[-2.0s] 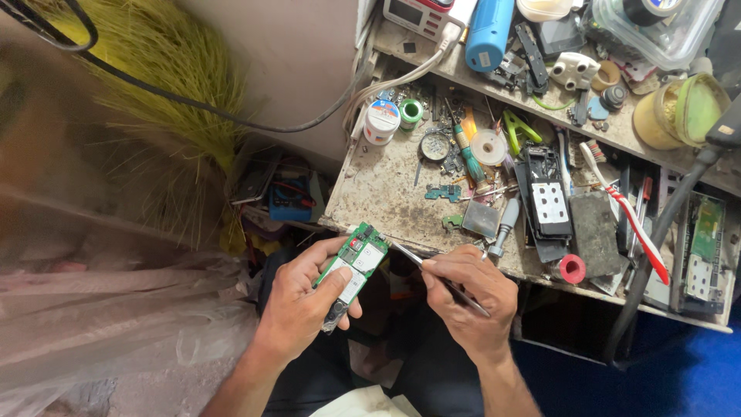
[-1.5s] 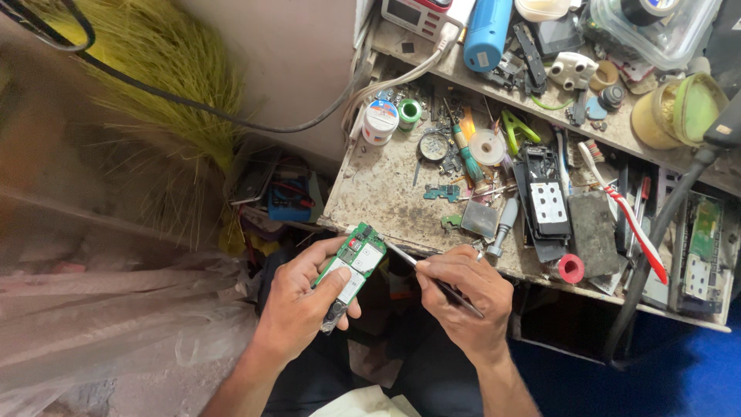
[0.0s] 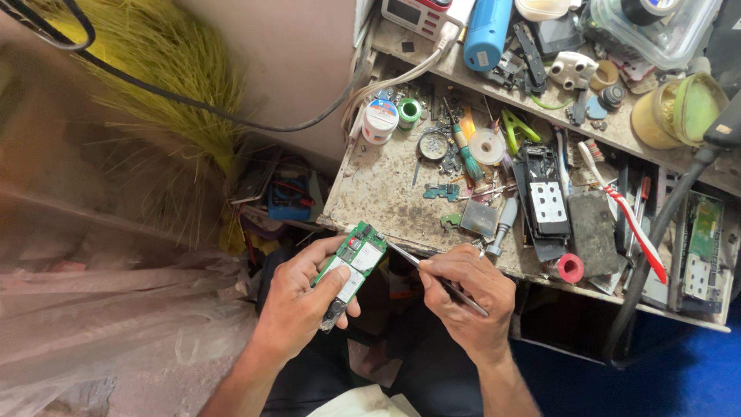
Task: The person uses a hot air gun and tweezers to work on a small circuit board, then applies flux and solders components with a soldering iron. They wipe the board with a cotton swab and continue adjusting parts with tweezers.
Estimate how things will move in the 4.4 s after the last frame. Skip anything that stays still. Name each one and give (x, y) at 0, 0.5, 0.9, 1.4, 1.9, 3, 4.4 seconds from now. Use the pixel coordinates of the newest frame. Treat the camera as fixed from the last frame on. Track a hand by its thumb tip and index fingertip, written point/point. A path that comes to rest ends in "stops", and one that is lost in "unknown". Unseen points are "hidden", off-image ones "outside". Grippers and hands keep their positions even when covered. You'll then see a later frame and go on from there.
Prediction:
green phone circuit board: (351, 270) (350, 270) (351, 269) (352, 268) (351, 269) (350, 269) (337, 259)
metal tweezers: (438, 279) (438, 279) (441, 279) (441, 279) (438, 279) (435, 277) (409, 152)
right hand: (426, 271)/(428, 263) (425, 270)/(428, 263) (429, 270)/(430, 263) (428, 270)/(431, 264) (427, 270)/(429, 262) (422, 268)/(425, 260) (395, 152)/(410, 152)

